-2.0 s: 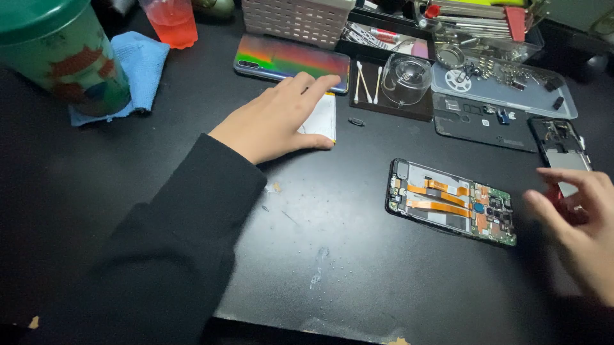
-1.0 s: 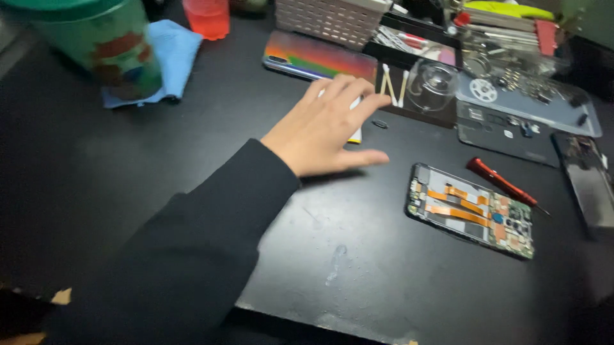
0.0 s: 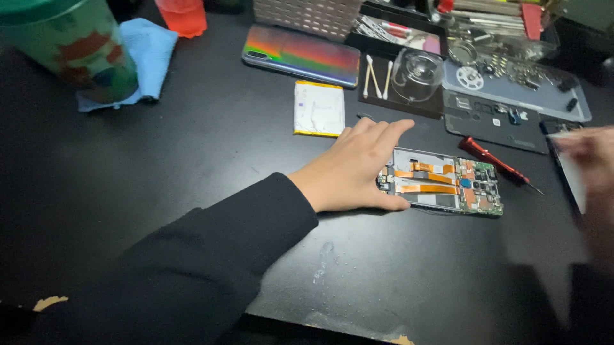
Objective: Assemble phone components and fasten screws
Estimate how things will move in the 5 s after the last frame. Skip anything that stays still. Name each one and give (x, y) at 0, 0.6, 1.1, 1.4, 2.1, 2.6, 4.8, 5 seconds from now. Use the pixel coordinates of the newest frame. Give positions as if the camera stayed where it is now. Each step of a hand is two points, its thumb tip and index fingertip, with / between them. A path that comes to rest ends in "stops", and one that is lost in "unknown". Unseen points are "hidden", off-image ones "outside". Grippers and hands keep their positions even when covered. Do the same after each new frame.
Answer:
opened phone with exposed circuit board: (439, 182) (438, 184) (436, 183) (436, 185) (438, 185) (442, 184) (452, 192) (452, 192)
cotton swab: (568, 134) (510, 162) (441, 163) (445, 162) (461, 155) (476, 149) hidden (604, 155)
left hand: (407, 208)/(413, 125) (405, 206)/(395, 168) (407, 211)/(384, 170) (406, 212)/(384, 171) (404, 210)/(390, 168) (405, 210)/(387, 171) (325, 157)/(313, 77) (322, 159)/(313, 86)
right hand: (555, 169)/(559, 165) (471, 152)/(475, 158) (404, 168)/(411, 167) (408, 168)/(414, 168) (430, 157)/(438, 161) (445, 148)/(446, 152) unknown

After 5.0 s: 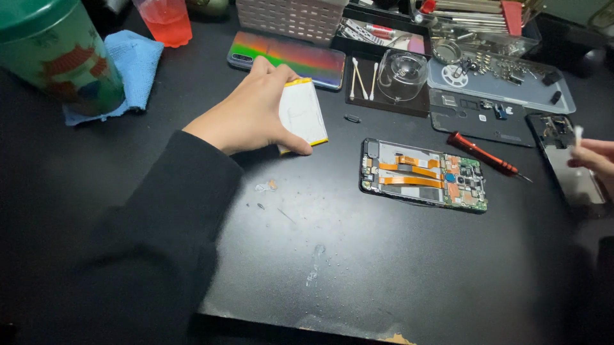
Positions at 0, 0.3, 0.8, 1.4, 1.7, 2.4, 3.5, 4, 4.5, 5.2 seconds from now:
white phone battery with yellow edges: (301, 115) (313, 118) (438, 122) (437, 141) (444, 115) (431, 174) (416, 169) (413, 169) (408, 169) (413, 167)
cotton swab: (578, 146) (533, 152) stops
left hand: (309, 157)/(299, 86) (318, 100)/(311, 90) (418, 117)/(417, 96) (460, 127)/(436, 124) (462, 113)/(483, 102) (448, 201)/(438, 152) (393, 178)/(399, 131) (391, 178)/(401, 151) (395, 186)/(408, 161) (406, 187)/(405, 193)
right hand: (574, 149)/(568, 140) (579, 131)/(574, 135) (482, 136)/(479, 98) (447, 154)/(445, 133) (466, 140)/(472, 111) (548, 121)/(561, 95) (459, 180)/(460, 151) (434, 203)/(433, 162) (432, 205)/(430, 165) (452, 212)/(445, 195)

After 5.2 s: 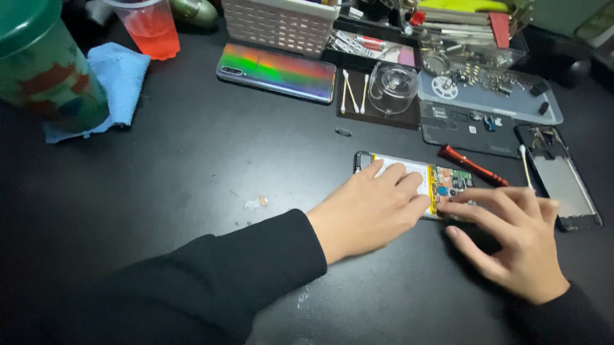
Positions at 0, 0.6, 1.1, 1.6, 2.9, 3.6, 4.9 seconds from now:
cotton swab: (527, 168) (527, 168) (527, 168) (530, 171) (491, 161) (499, 165) (519, 181)
left hand: (402, 201)/(401, 207) (404, 204)/(403, 207) (404, 211)/(405, 206) (410, 219)/(410, 206) (415, 220)/(417, 204) stops
right hand: (449, 226)/(442, 208) (458, 225)/(448, 204) (455, 230)/(437, 215) (525, 165)/(534, 178) (493, 153)/(506, 164) (499, 159)/(515, 170) (519, 172)/(540, 184)

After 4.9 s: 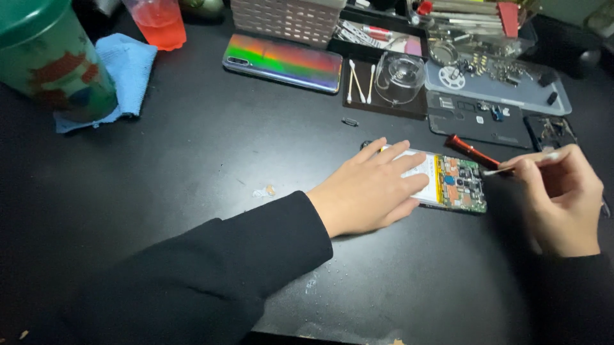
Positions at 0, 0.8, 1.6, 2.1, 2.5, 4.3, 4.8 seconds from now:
cotton swab: (520, 165) (520, 181) (530, 175) (507, 185) (570, 164) (528, 181) (528, 181)
left hand: (416, 206)/(415, 187) (416, 202)/(411, 189) (416, 203)/(412, 190) (415, 202)/(410, 189) (414, 200)/(411, 189) (383, 164)/(383, 150) (338, 115)/(342, 113)
right hand: (522, 158)/(542, 170) (522, 173)/(539, 187) (537, 169)/(554, 177) (507, 179)/(519, 189) (560, 159)/(569, 165) unknown

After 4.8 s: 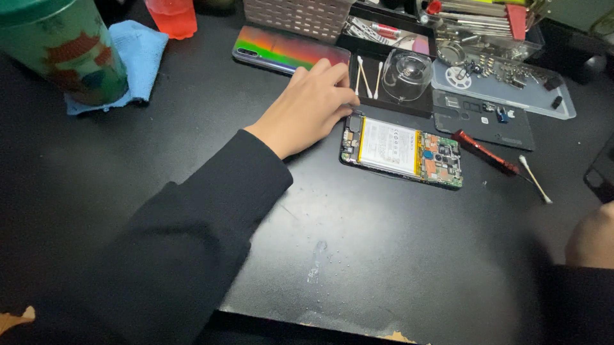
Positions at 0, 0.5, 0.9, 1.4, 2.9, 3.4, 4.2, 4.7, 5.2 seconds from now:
white phone battery with yellow edges: (390, 147) (390, 147) (387, 133) (374, 125) stops
opened phone with exposed circuit board: (400, 150) (400, 150) (397, 142) (381, 129) stops
black phone midframe with silver plate: hidden (591, 139) (551, 137) (490, 192) (417, 197) stops
red precision screwdriver: (491, 154) (491, 154) (491, 154) (491, 154) (506, 167) (602, 147) outside (591, 184) (551, 185)
small oblong black and silver phone part: (355, 107) (386, 151) (413, 189) hidden hidden (503, 173) (503, 170) (503, 195) (477, 201)
left hand: (349, 109)/(354, 107) (362, 119)/(380, 126) (410, 182)/(413, 182) (412, 129)/(409, 139) (421, 213)/(423, 217) (497, 176)/(494, 184) (498, 171)/(498, 175) (499, 190)/(491, 181) (479, 233)/(465, 191)

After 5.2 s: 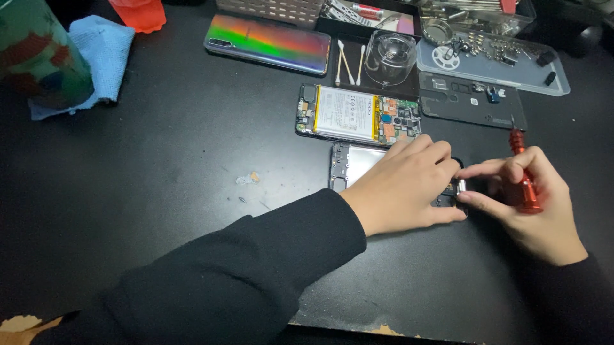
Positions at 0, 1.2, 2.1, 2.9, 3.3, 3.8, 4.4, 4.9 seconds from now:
red precision screwdriver: (523, 168) (557, 170) (530, 167) (536, 180) (531, 179) (560, 171) stops
left hand: (463, 218)/(449, 175) (463, 223)/(445, 185) (465, 224)/(452, 177) (463, 222)/(446, 176) (464, 224)/(457, 181) (464, 226)/(463, 180) (463, 223)/(458, 193) (463, 224)/(450, 197)
right hand: (463, 197)/(515, 185) (508, 173)/(547, 184) (473, 199)/(519, 185) (471, 200)/(515, 210) (466, 203)/(516, 207) (495, 189)/(542, 189) (504, 179)/(548, 187) (509, 175)/(544, 184)

